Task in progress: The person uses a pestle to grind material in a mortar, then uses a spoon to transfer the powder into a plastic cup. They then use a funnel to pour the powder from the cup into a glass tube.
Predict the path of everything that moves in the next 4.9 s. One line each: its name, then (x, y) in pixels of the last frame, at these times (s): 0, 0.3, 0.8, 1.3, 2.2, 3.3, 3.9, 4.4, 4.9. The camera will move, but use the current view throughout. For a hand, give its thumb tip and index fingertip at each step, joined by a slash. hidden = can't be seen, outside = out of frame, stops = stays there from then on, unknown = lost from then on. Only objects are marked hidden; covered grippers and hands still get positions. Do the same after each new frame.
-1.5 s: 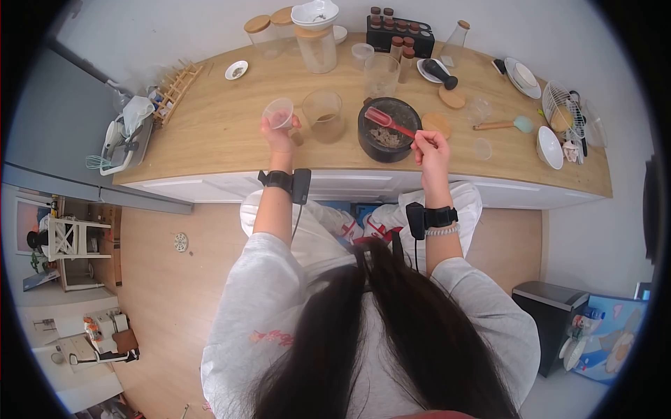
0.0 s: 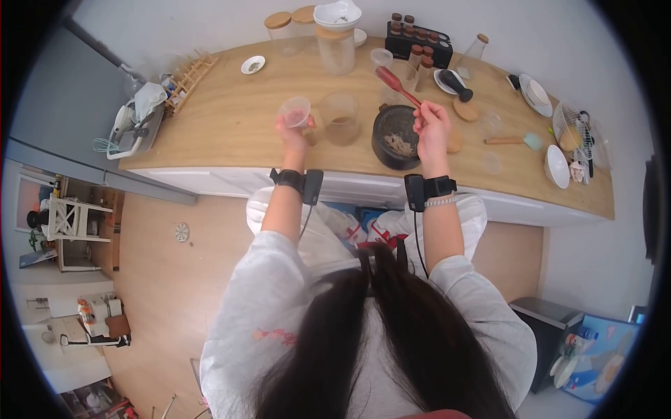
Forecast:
red silicone spoon: (405, 93) (407, 91) (427, 90) (434, 92) (455, 96) (380, 102) (342, 111) (344, 112) (359, 105)
right hand: (425, 104)/(424, 104) (426, 104)/(426, 103) (443, 108)/(443, 106) (448, 109)/(446, 107) (467, 108)/(461, 106) (404, 97)/(397, 96) (335, 109)/(341, 110) (343, 103)/(345, 106) (384, 90)/(375, 94)

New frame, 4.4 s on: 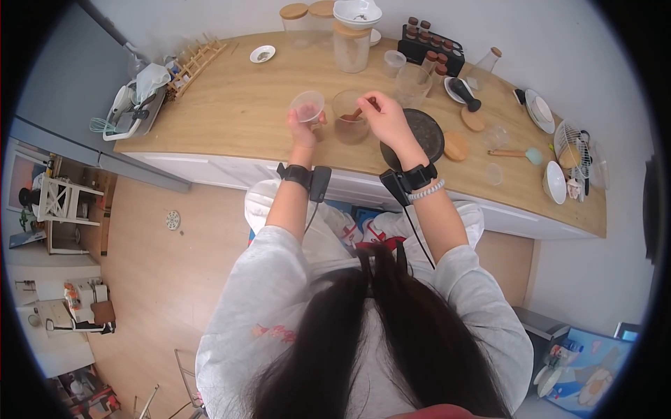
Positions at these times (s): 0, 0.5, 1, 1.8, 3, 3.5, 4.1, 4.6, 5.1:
red silicone spoon: (360, 111) (376, 105) (429, 122) (449, 145) hidden hidden (448, 149) (448, 148) (390, 99)
right hand: (360, 101)/(361, 104) (402, 93)/(393, 96) (471, 127)/(460, 124) (480, 144)/(471, 142) unknown

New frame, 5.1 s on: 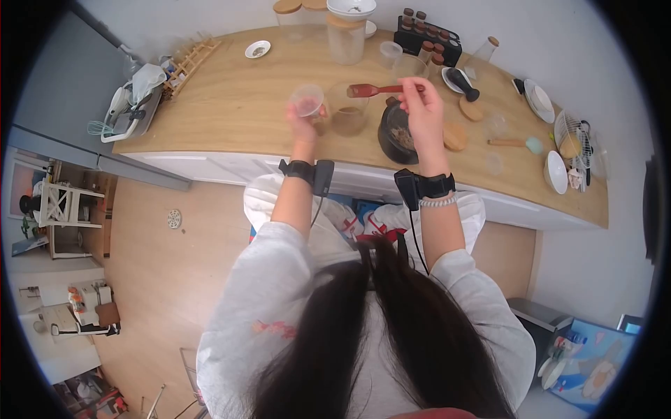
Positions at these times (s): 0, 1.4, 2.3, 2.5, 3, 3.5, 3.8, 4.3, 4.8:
red silicone spoon: (385, 89) (429, 119) (427, 136) (425, 135) (425, 135) (428, 135) (427, 134) (433, 143) (440, 145)
right hand: (407, 83)/(401, 82) (438, 130)/(438, 124) (441, 123)/(431, 132) (437, 126)/(428, 132) (438, 125)/(429, 137) (437, 128)/(434, 136) (438, 128)/(431, 135) (443, 128)/(436, 138) (455, 127)/(447, 139)

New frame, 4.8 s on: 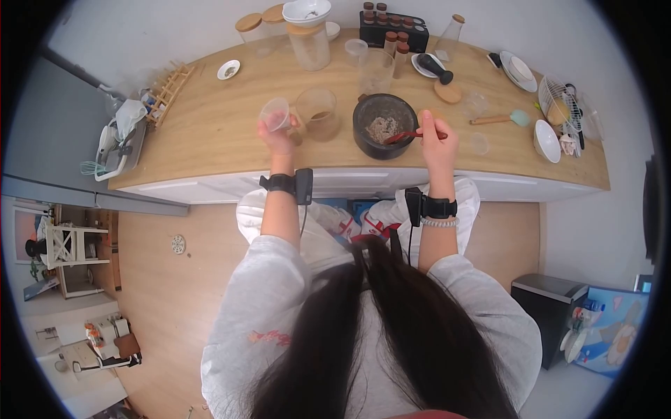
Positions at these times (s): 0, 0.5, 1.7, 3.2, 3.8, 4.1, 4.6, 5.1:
red silicone spoon: (412, 135) (400, 133) (403, 129) (412, 128) (416, 126) stops
right hand: (424, 113)/(419, 128) (407, 117)/(403, 132) (413, 116)/(407, 132) (432, 114)/(418, 127) (444, 116)/(427, 126) stops

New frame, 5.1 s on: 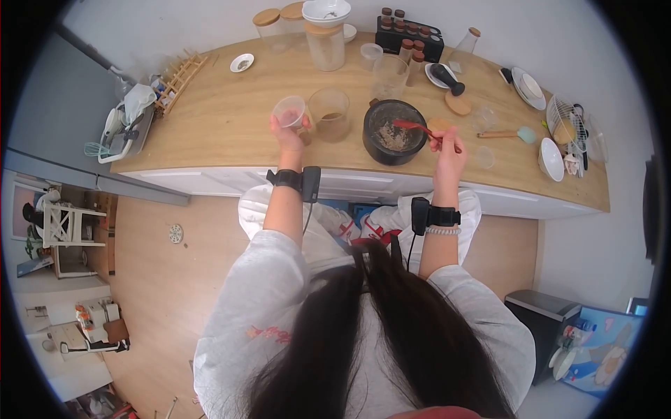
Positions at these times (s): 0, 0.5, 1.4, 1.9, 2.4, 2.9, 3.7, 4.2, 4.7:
red silicone spoon: (426, 130) (423, 133) (414, 124) (417, 137) (417, 141) (409, 137) (425, 132) (422, 129) (422, 142)
right hand: (453, 128)/(434, 135) (438, 127)/(432, 133) (424, 127)/(420, 128) (428, 127)/(422, 135) (427, 130)/(423, 139) (422, 129)/(415, 142) (446, 131)/(433, 132) (437, 128)/(427, 133) (437, 130)/(429, 137)

